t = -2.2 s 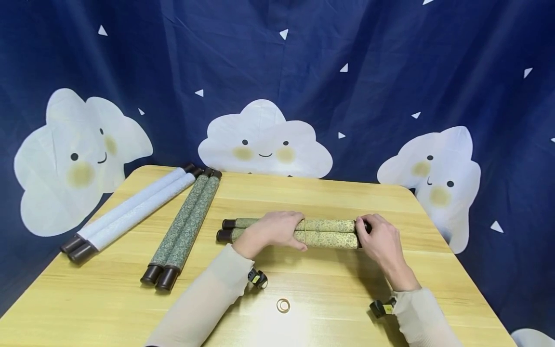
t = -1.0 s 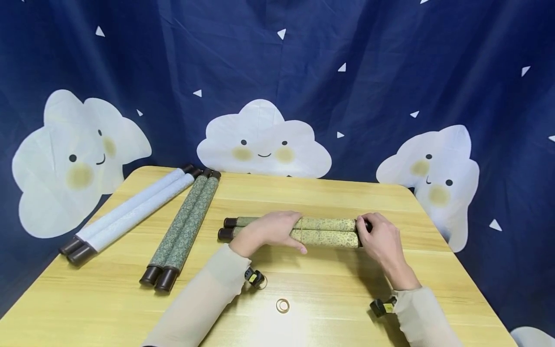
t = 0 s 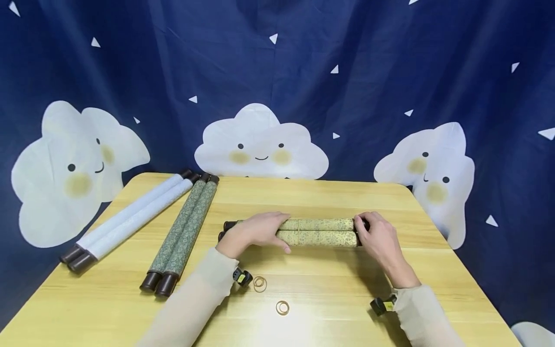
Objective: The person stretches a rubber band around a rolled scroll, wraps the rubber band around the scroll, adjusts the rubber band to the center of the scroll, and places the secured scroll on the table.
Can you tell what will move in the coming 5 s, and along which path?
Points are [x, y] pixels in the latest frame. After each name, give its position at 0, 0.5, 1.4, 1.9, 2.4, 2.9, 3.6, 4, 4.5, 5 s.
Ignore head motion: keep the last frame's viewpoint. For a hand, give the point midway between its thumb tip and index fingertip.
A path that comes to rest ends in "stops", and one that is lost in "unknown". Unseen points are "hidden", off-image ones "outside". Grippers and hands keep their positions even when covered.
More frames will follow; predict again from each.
yellow patterned scroll: [294, 231] [294, 233] [288, 227] [284, 215] [279, 205] stops
tan rubber band: [298, 231] [298, 231] [293, 227] [291, 215] [287, 205] stops
left hand: [289, 233] [274, 234] [281, 227] [279, 216] [275, 206] [275, 206] [268, 208] [268, 220] [271, 252] [260, 274]
right hand: [357, 218] [354, 218] [333, 228] [328, 216] [320, 207] [318, 206] [322, 207] [318, 211] [292, 232] [263, 263]

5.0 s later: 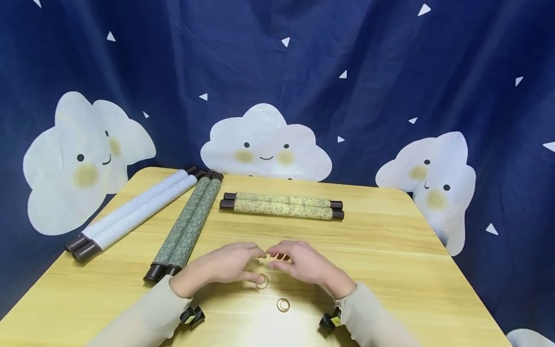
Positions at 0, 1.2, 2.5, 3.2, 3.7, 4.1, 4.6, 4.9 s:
tan rubber band: [262, 281] [261, 283] [282, 247] [294, 232] [293, 239] [302, 231] [299, 237] [293, 240]
left hand: [263, 271] [254, 285] [278, 246] [274, 245] [283, 250] [281, 248] [285, 244] [288, 239]
right hand: [266, 260] [262, 282] [282, 246] [314, 221] [305, 228] [321, 218] [309, 225] [298, 235]

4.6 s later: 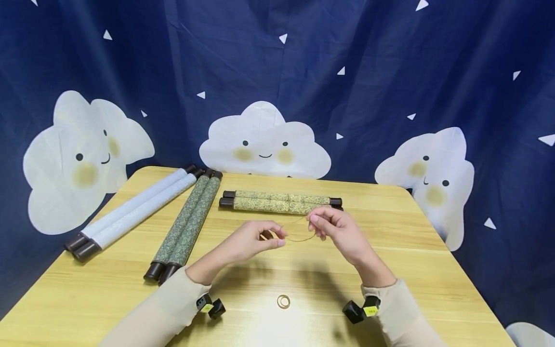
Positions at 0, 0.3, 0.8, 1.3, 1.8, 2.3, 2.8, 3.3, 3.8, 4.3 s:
green patterned scroll: [189, 222] [189, 222] [189, 222] [189, 222] [189, 222] [197, 224] [200, 220] [201, 216] [200, 210] [221, 208]
tan rubber band: [299, 234] [293, 237] [291, 243] [297, 229] [313, 233] [318, 232] [315, 234] stops
left hand: [285, 241] [288, 235] [282, 234] [282, 234] [243, 202] [215, 192] [204, 182] [203, 188] [213, 181] [240, 191]
right hand: [308, 222] [298, 232] [298, 242] [309, 227] [314, 223] [315, 222] [312, 224] stops

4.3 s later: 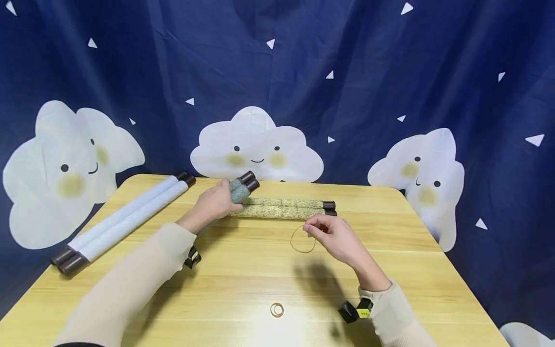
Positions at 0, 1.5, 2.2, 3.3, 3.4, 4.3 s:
green patterned scroll: [211, 217] [222, 248] [233, 254] [224, 249] [225, 251] [223, 259]
tan rubber band: [304, 239] [313, 235] [307, 229] [272, 231] [275, 224] [272, 225]
left hand: [233, 197] [277, 240] [292, 248] [282, 234] [285, 236] [287, 241]
right hand: [303, 230] [313, 224] [312, 221] [271, 233] [275, 221] [271, 217]

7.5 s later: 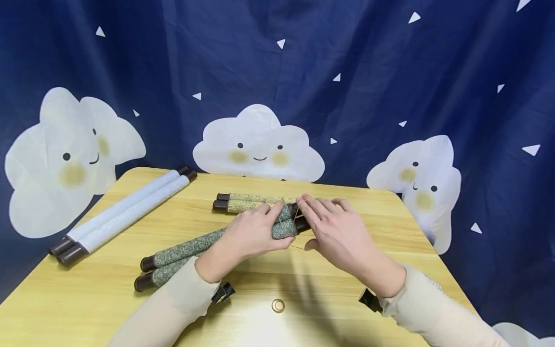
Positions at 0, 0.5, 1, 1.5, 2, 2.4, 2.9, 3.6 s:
green patterned scroll: [231, 246] [233, 243] [238, 238] [242, 236] [242, 239] [245, 238] [242, 234] [232, 236]
tan rubber band: [295, 224] [299, 225] [303, 231] [301, 233] [300, 228] [289, 240] [279, 233] [289, 222]
left hand: [288, 222] [290, 230] [293, 236] [293, 241] [296, 246] [296, 244] [289, 231] [285, 224]
right hand: [300, 225] [303, 228] [310, 236] [309, 236] [305, 235] [303, 240] [313, 240] [318, 213]

